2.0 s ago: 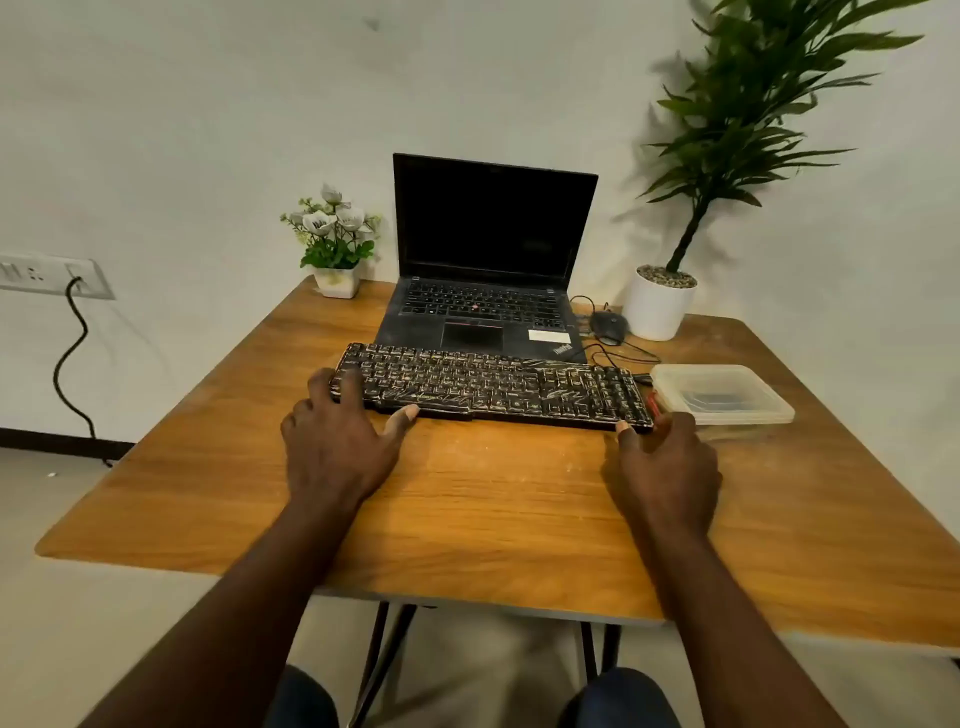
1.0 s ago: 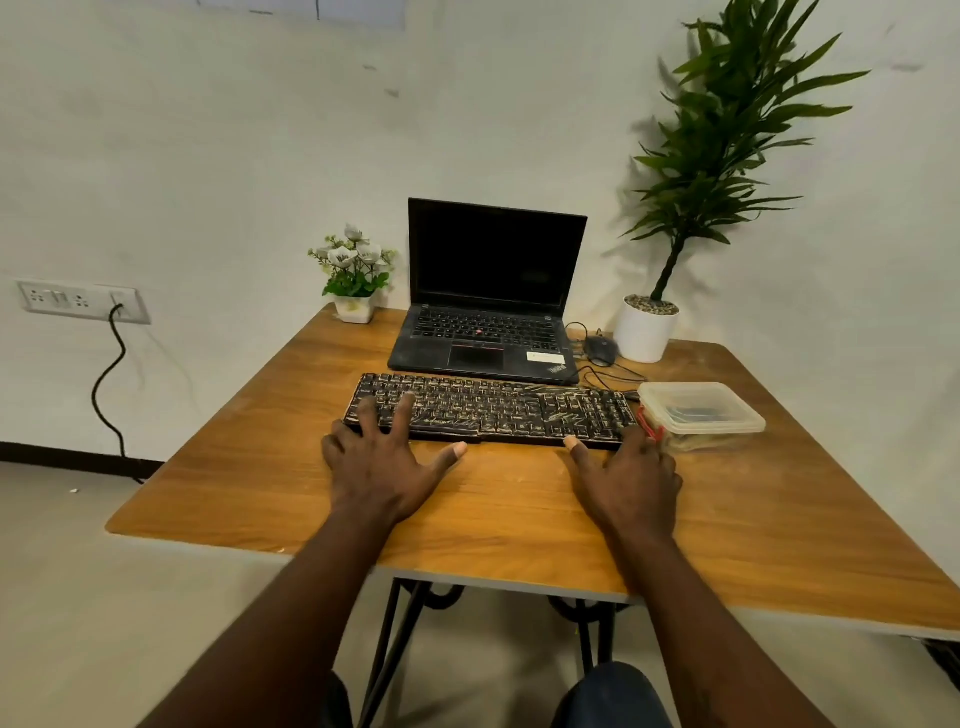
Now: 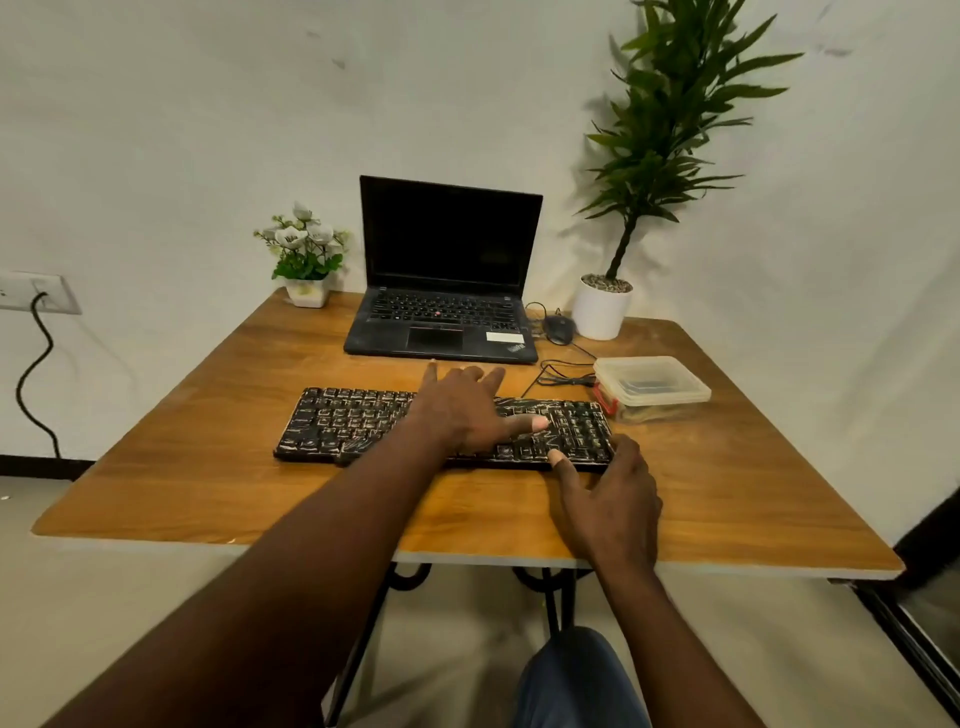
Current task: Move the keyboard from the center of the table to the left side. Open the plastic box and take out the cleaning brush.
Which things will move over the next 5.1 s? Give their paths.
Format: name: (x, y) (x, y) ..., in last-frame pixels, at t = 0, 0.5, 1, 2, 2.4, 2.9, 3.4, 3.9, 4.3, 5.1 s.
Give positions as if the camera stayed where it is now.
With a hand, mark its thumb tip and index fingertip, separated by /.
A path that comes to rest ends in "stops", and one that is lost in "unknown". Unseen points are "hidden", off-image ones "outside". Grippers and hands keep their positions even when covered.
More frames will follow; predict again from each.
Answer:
black wired keyboard: (447, 429) (432, 450) (406, 477) (414, 481) stops
clear plastic box with red latch: (650, 393) (650, 393) (650, 393) (658, 392) (658, 429) (653, 445) (652, 449) (643, 445) stops
translucent plastic lid: (651, 380) (651, 380) (651, 380) (652, 382) (649, 412) (639, 424) (642, 403) (594, 376) (616, 380) (616, 380)
black cleaning brush: hidden hidden hidden hidden hidden hidden (646, 441) (646, 441) (646, 441) (659, 418)
left hand: (541, 414)/(499, 362) (518, 421)/(470, 418) (501, 452)/(458, 435) (664, 413)/(617, 350) (651, 440)/(614, 386) (644, 472)/(612, 411) (658, 411)/(619, 410) (582, 375)/(567, 387) (650, 416)/(625, 399) (657, 433)/(629, 402)
right hand: (557, 450)/(616, 434) (590, 463)/(625, 450) (608, 473)/(616, 470) (687, 406)/(728, 384) (739, 398)/(724, 407) (734, 414)/(705, 429) (739, 407)/(713, 415) (686, 423)/(699, 407) (689, 424)/(692, 414) (695, 411)/(703, 403)

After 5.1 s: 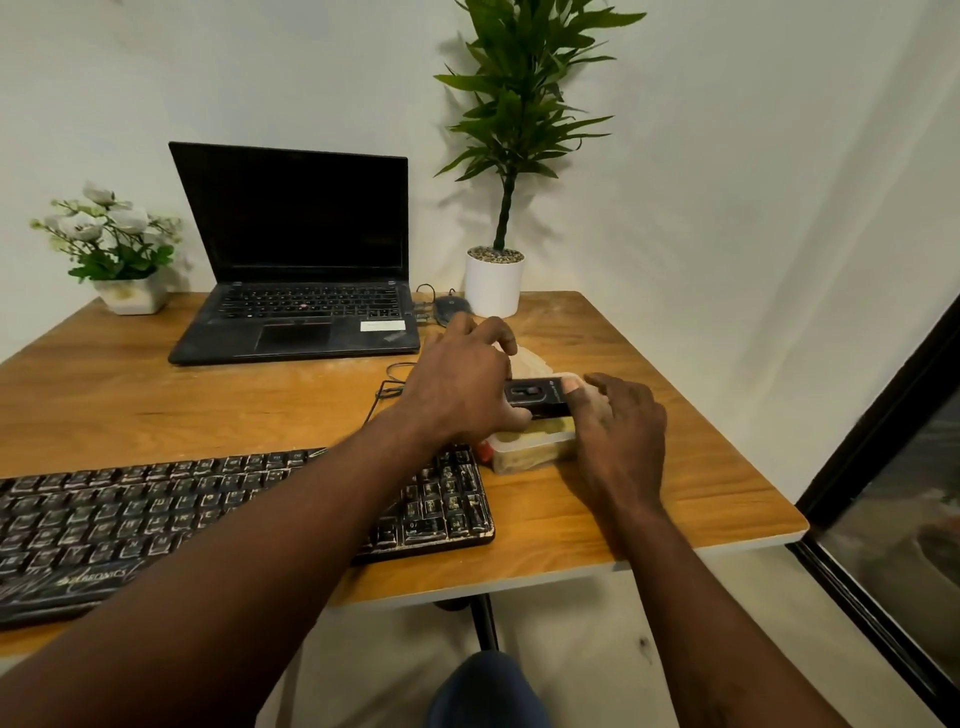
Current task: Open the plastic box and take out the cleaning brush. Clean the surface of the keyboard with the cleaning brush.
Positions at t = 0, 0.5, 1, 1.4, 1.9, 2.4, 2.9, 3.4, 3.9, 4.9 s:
black cleaning brush: (537, 396) (507, 395) (365, 425) (300, 427) (201, 436) (2, 419) outside outside outside outside
left hand: (536, 414)/(507, 382) (502, 441)/(463, 374) (366, 468)/(318, 414) (304, 469)/(252, 418) (211, 479)/(167, 434) outside outside outside outside outside
right hand: (575, 383)/(590, 373) (522, 385)/(557, 348) (366, 426)/(390, 380) (294, 436)/(335, 371) (195, 446)/(236, 373) outside/(6, 345) outside outside outside outside

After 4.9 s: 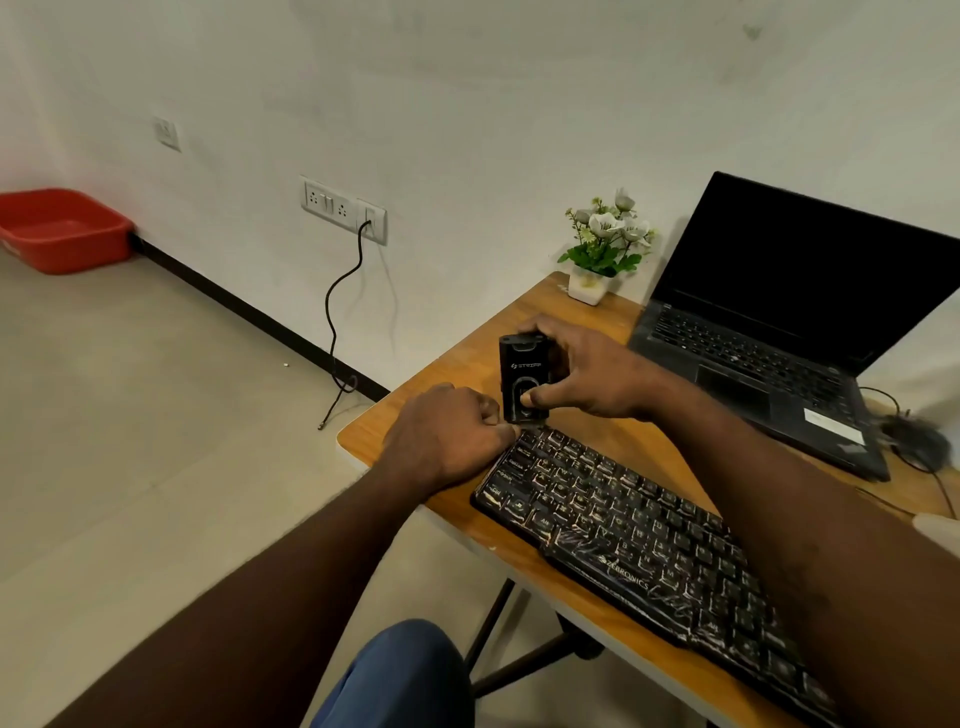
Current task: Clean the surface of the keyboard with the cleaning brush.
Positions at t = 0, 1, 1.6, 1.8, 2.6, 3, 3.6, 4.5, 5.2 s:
black cleaning brush: (525, 377) (605, 397) (624, 405) (576, 385) (606, 402) (603, 400) (599, 415) (560, 387) (553, 372)
left hand: (516, 422)/(482, 442) (514, 417)/(535, 390) (513, 416)/(538, 395) (514, 416)/(532, 395) (515, 415)/(531, 396) (515, 416)/(533, 396) (516, 416)/(529, 398) (516, 419)/(523, 402) (512, 422)/(490, 437)
right hand: (532, 398)/(516, 341) (606, 420)/(596, 375) (619, 429)/(613, 381) (567, 409)/(574, 361) (602, 422)/(603, 386) (599, 424)/(601, 376) (584, 444)/(589, 376) (548, 409)/(561, 348) (549, 397)/(544, 334)

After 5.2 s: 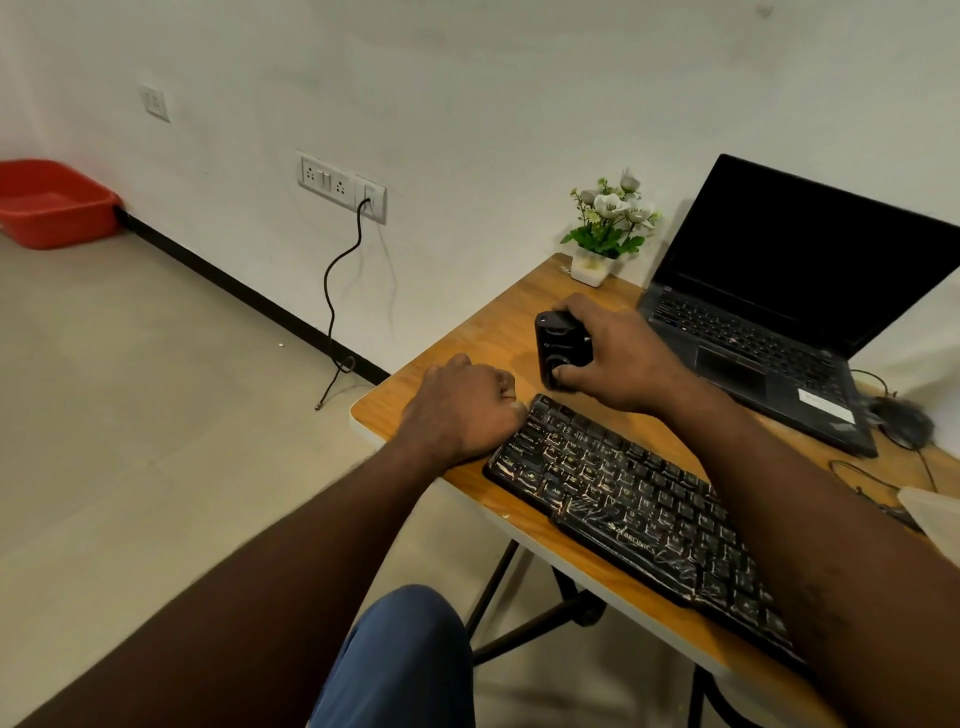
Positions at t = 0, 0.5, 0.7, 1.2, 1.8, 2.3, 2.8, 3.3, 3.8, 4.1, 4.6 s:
black cleaning brush: (562, 350) (544, 354) (552, 349) (549, 355) (547, 358) (605, 375) (541, 379) (557, 362) (537, 368) stops
left hand: (522, 398)/(500, 413) (523, 396)/(497, 414) (524, 395)/(496, 417) (523, 397)/(507, 407) (522, 396)/(505, 412) (536, 386)/(545, 394) (511, 389)/(515, 394) (519, 392)/(522, 400) (518, 392)/(519, 392) stops
right hand: (558, 374)/(554, 312) (539, 376)/(534, 310) (547, 368)/(541, 301) (543, 375)/(536, 310) (542, 384)/(535, 313) (591, 395)/(608, 325) (539, 392)/(541, 324) (551, 370)/(553, 304) (533, 387)/(520, 305) (525, 397)/(501, 317) (528, 398)/(512, 316)

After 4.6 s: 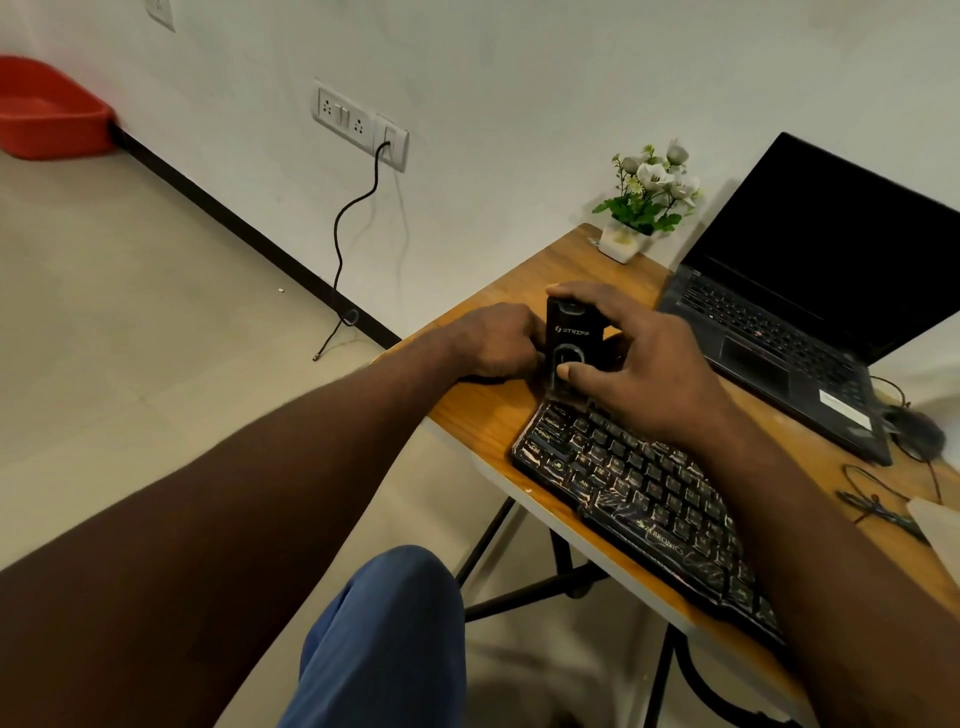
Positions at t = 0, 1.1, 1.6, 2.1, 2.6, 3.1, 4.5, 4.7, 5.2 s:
black cleaning brush: (573, 347) (652, 385) (601, 358) (607, 348) (596, 364) (666, 363) (610, 364) (668, 388) (669, 396)
left hand: (542, 363)/(546, 362) (570, 371)/(571, 369) (535, 366)/(550, 381) (529, 371)/(558, 387) (539, 369)/(572, 388) (571, 375)/(575, 371) stops
right hand: (565, 371)/(560, 282) (634, 414)/(654, 336) (587, 384)/(606, 313) (592, 372)/(612, 302) (587, 393)/(604, 326) (643, 386)/(672, 325) (591, 390)/(620, 327) (651, 418)/(671, 351) (644, 424)/(675, 363)

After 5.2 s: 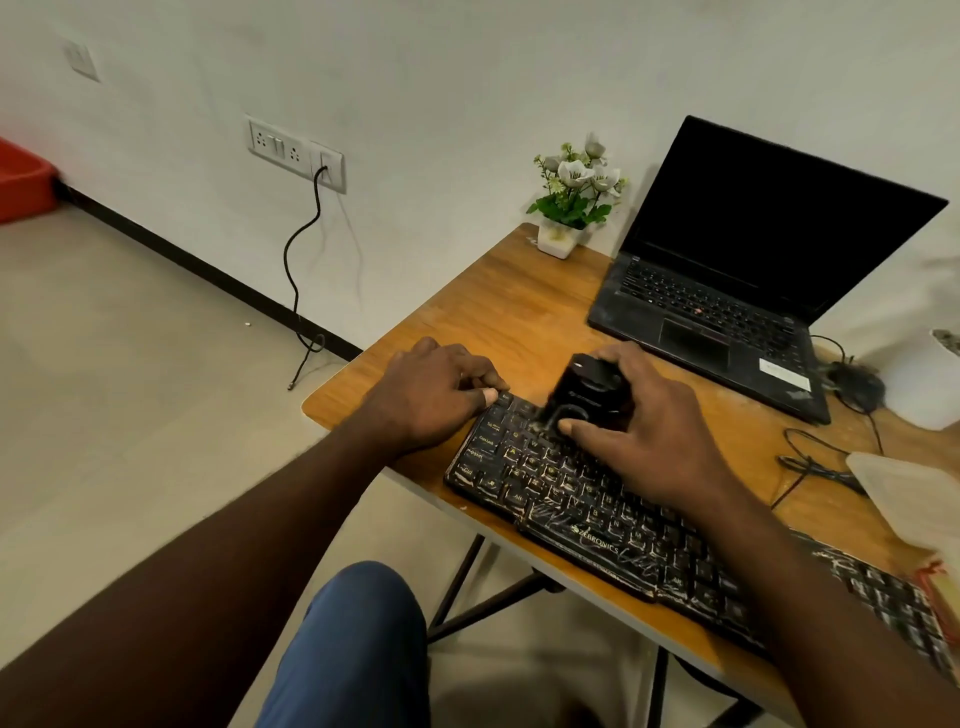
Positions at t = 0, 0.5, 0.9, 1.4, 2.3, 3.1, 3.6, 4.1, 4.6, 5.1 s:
black cleaning brush: (583, 396) (525, 412) (497, 417) (524, 414) (570, 451) (504, 419) (579, 401) (552, 405) (549, 378) (566, 376)
right hand: (565, 426)/(584, 364) (513, 438)/(523, 377) (490, 441)/(493, 382) (508, 442)/(517, 379) (547, 481)/(556, 414) (486, 450)/(498, 384) (561, 437)/(569, 366) (546, 439)/(526, 366) (539, 408)/(532, 336) (556, 408)/(556, 340)

